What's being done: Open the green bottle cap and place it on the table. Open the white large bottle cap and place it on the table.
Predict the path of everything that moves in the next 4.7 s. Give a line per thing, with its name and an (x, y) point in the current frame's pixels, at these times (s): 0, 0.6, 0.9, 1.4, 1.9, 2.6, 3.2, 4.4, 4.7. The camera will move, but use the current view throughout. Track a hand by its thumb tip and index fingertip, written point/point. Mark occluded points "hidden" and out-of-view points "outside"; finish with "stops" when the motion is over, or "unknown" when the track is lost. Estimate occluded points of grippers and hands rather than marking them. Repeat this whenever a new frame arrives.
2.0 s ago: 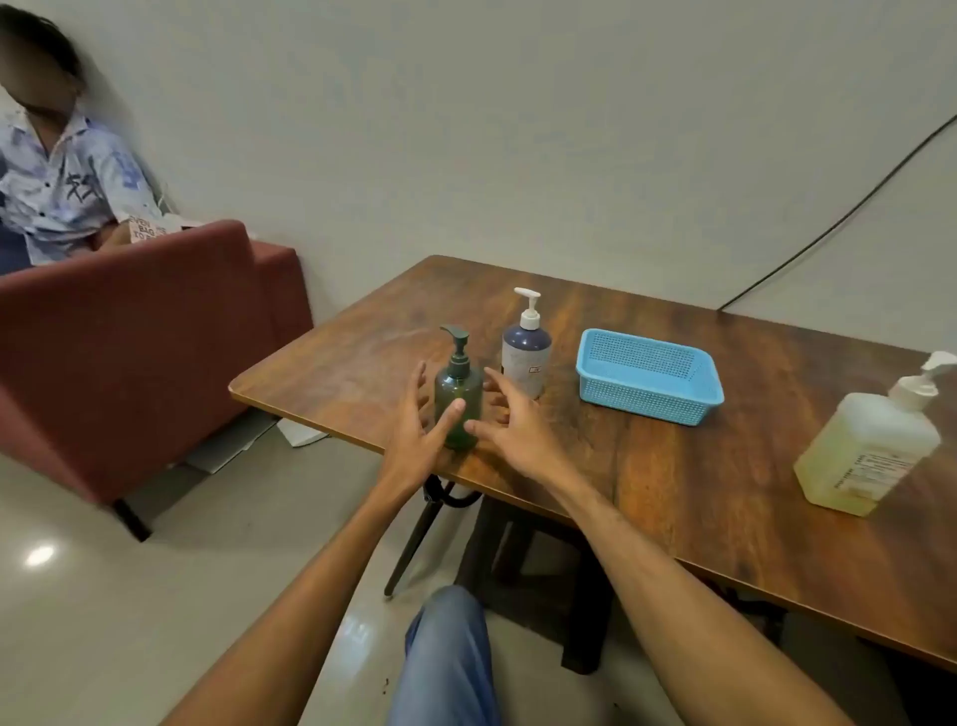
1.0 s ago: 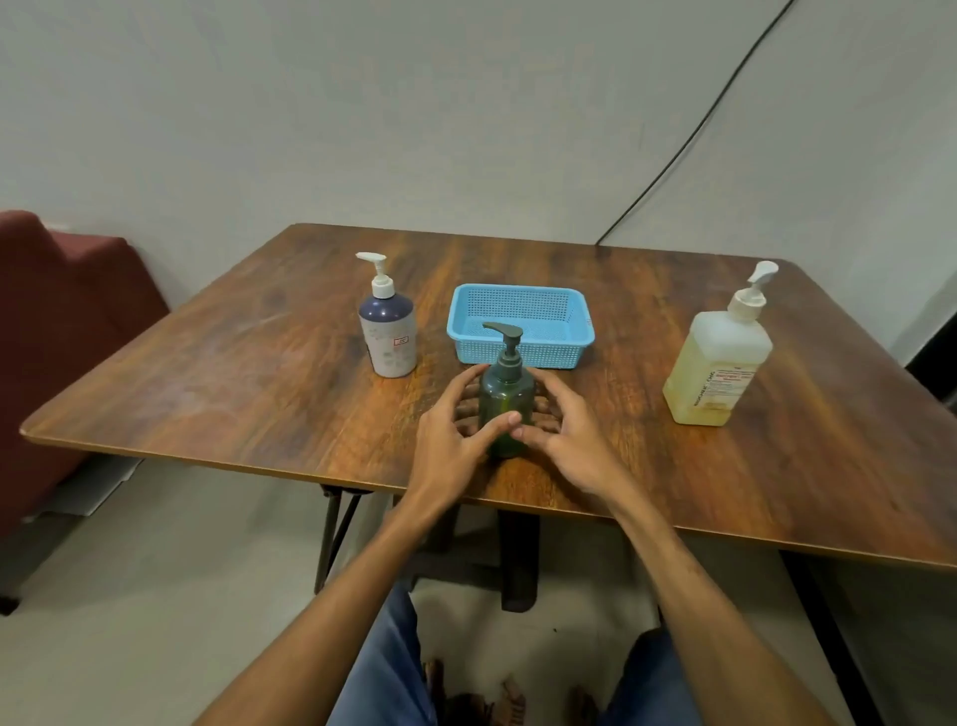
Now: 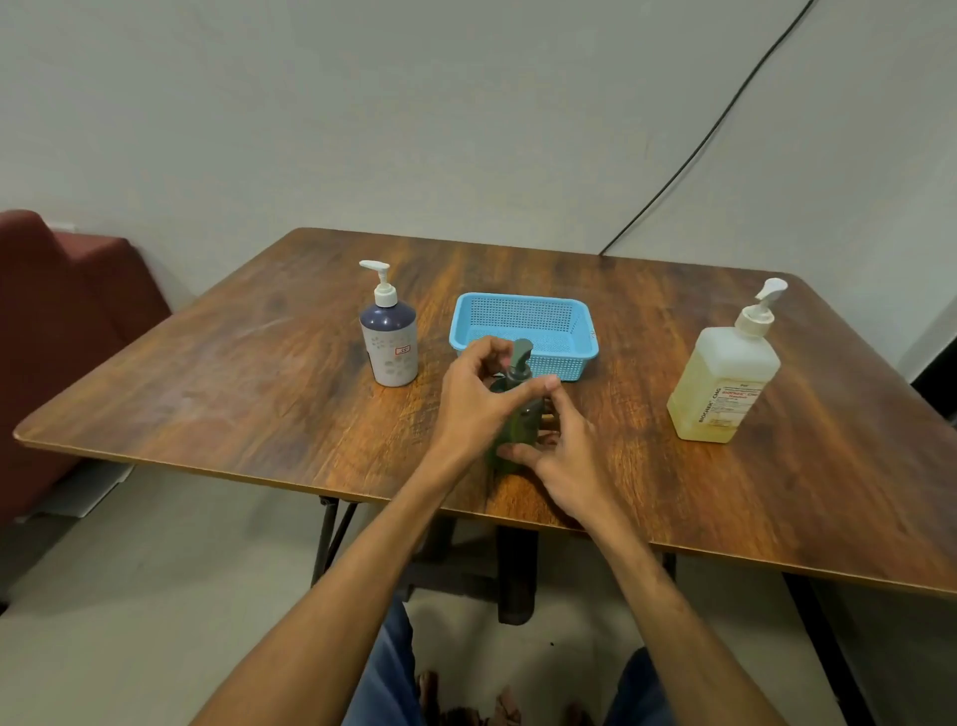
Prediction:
green pump cap with yellow tube: (517, 368) (521, 366) (519, 363) (524, 364) (507, 314) (430, 338) (397, 432) (407, 435) (424, 431)
left hand: (549, 373)/(522, 354) (517, 389)/(519, 350) (530, 386)/(518, 349) (538, 378)/(516, 346) (531, 324)/(510, 306) (459, 348)/(438, 320) (413, 431)/(399, 417) (433, 430)/(411, 404) (462, 409)/(445, 382)
right hand: (499, 443)/(525, 378) (497, 442)/(523, 382) (499, 440)/(525, 381) (501, 441)/(526, 380) (497, 442)/(526, 379) (498, 446)/(526, 382) (497, 445)/(528, 383) (493, 442)/(530, 378) (497, 443)/(549, 369)

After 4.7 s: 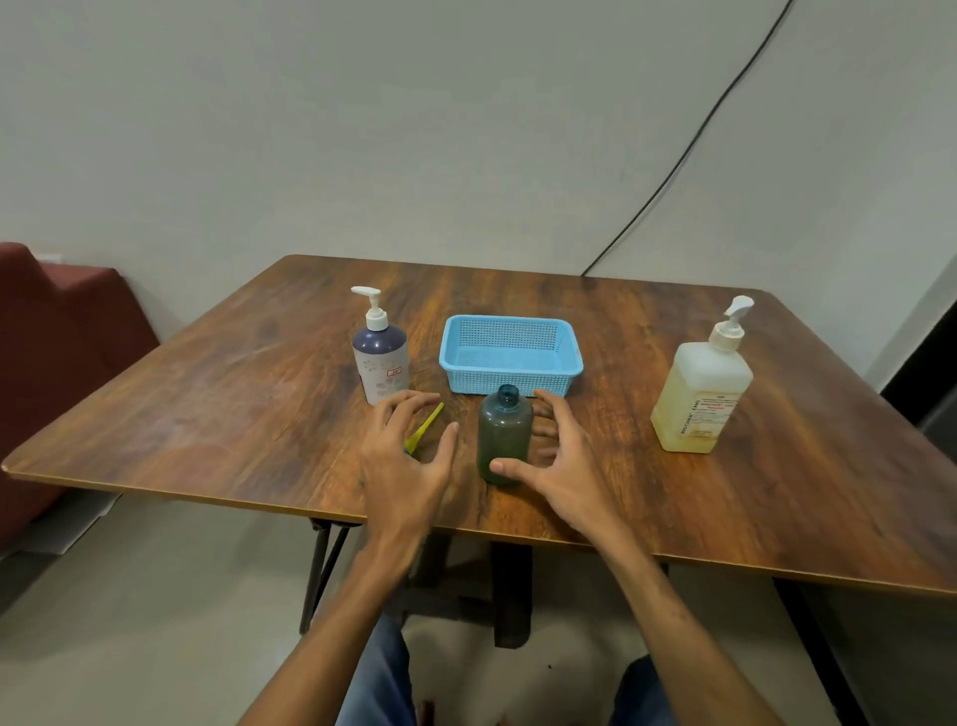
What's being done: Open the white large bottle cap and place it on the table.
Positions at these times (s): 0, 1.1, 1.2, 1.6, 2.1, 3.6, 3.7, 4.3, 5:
white pump cap with tube: (728, 332) (740, 324) (738, 324) (742, 323) (740, 326) (744, 320) (743, 320) (746, 319) (756, 315)
left hand: (453, 427)/(436, 400) (745, 341)/(728, 306) (742, 338)/(733, 313) (759, 346)/(734, 320) (720, 373)/(713, 328) (720, 375)/(708, 334) stops
right hand: (488, 458)/(535, 386) (686, 386)/(734, 355) (682, 387)/(728, 354) (683, 389)/(728, 351) (733, 358)/(745, 313) (707, 342)/(729, 312) (707, 343)/(723, 319) (717, 342)/(723, 314) (706, 335)/(736, 319)

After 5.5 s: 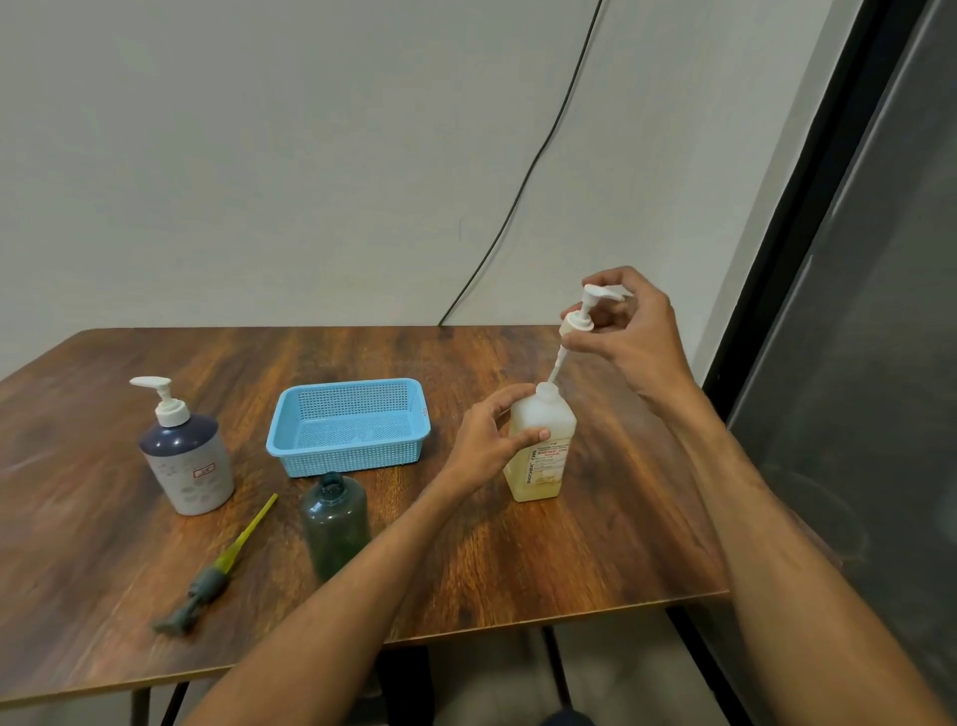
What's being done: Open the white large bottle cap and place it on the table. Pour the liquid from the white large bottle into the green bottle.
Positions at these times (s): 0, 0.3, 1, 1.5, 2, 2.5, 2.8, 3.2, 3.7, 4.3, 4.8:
dark green bottle: (335, 525) (335, 525) (335, 525) (335, 525) (335, 525) (335, 525) (335, 525) (341, 529) (341, 506) (342, 493) (351, 500)
large translucent white bottle: (540, 445) (539, 445) (529, 446) (525, 453) (528, 452) (528, 450) (507, 460) (447, 476) (425, 478) (434, 452) (448, 444)
white pump cap with tube: (579, 322) (620, 289) (610, 446) (576, 507) (565, 524) stops
left hand: (545, 430)/(532, 388) (546, 430)/(534, 389) (538, 431)/(515, 390) (534, 436)/(513, 396) (542, 437)/(522, 395) (497, 472)/(473, 420) (372, 495)/(352, 454) (356, 525)/(304, 459) (366, 517)/(333, 452) (372, 505)/(342, 434) (381, 507)/(352, 437)
right hand: (567, 339)/(587, 293) (601, 304)/(634, 252) (589, 442)/(614, 432) (566, 511)/(574, 499) (533, 488)/(577, 429) (495, 467)/(546, 416) (478, 469)/(521, 427) (418, 488)/(461, 433) (395, 499)/(432, 432) (421, 485)/(426, 408) (441, 482)/(428, 412)

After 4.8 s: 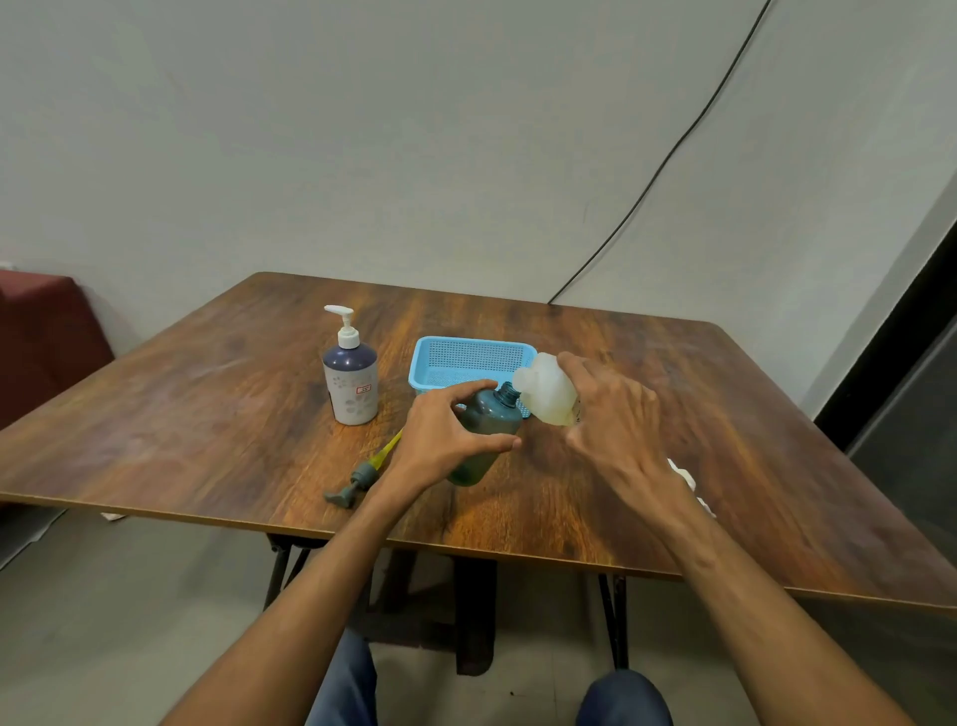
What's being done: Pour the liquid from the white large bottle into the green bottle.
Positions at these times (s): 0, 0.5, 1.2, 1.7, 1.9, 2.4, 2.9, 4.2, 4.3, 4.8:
large translucent white bottle: (576, 397) (580, 394) (584, 390) (584, 389) (584, 390) (585, 387) stops
right hand: (564, 429)/(563, 365) (575, 436)/(565, 368) (578, 434)/(567, 363) (577, 433)/(566, 363) (577, 431)/(565, 363) (580, 429)/(564, 362) (579, 429)/(565, 363) (577, 420)/(564, 356) stops

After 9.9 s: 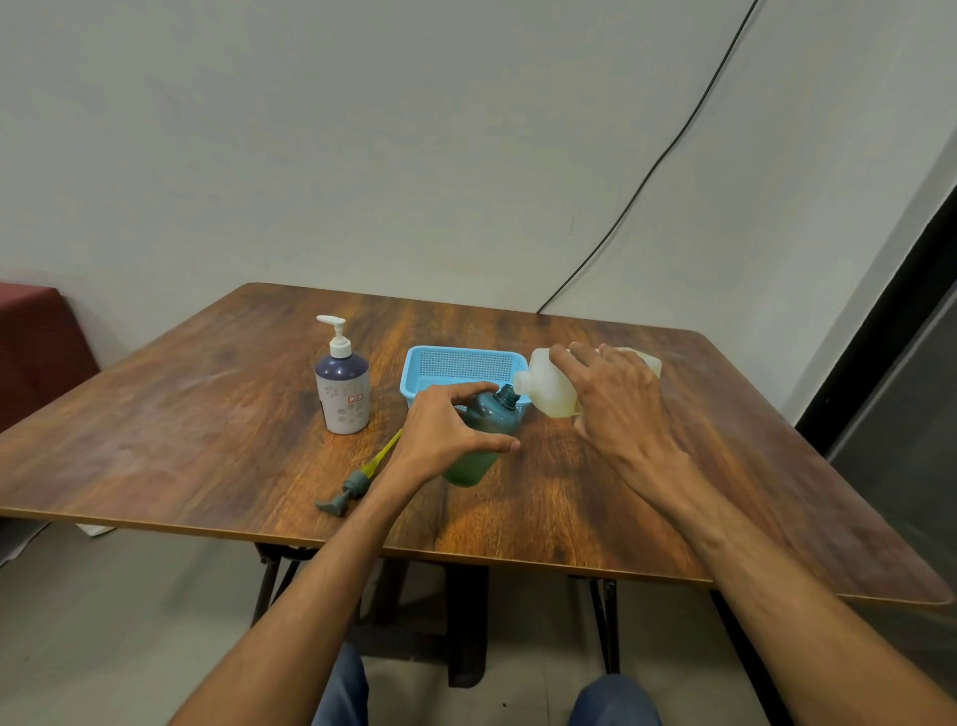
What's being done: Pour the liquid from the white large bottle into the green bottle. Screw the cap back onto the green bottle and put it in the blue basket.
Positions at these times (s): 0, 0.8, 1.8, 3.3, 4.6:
dark green bottle: (484, 433) (482, 436) (456, 445) stops
green pump cap with yellow tube: (359, 481) (359, 481) (359, 481) (359, 481) (400, 324)
large translucent white bottle: (585, 380) (572, 395) (562, 438) stops
left hand: (514, 439)/(492, 380) (512, 441)/(492, 384) (485, 444)/(449, 397) (378, 490)/(358, 461) (419, 324)/(403, 322)
right hand: (582, 419)/(561, 360) (568, 427)/(557, 365) (540, 444)/(578, 404) (430, 469)/(482, 416) (427, 467)/(474, 415)

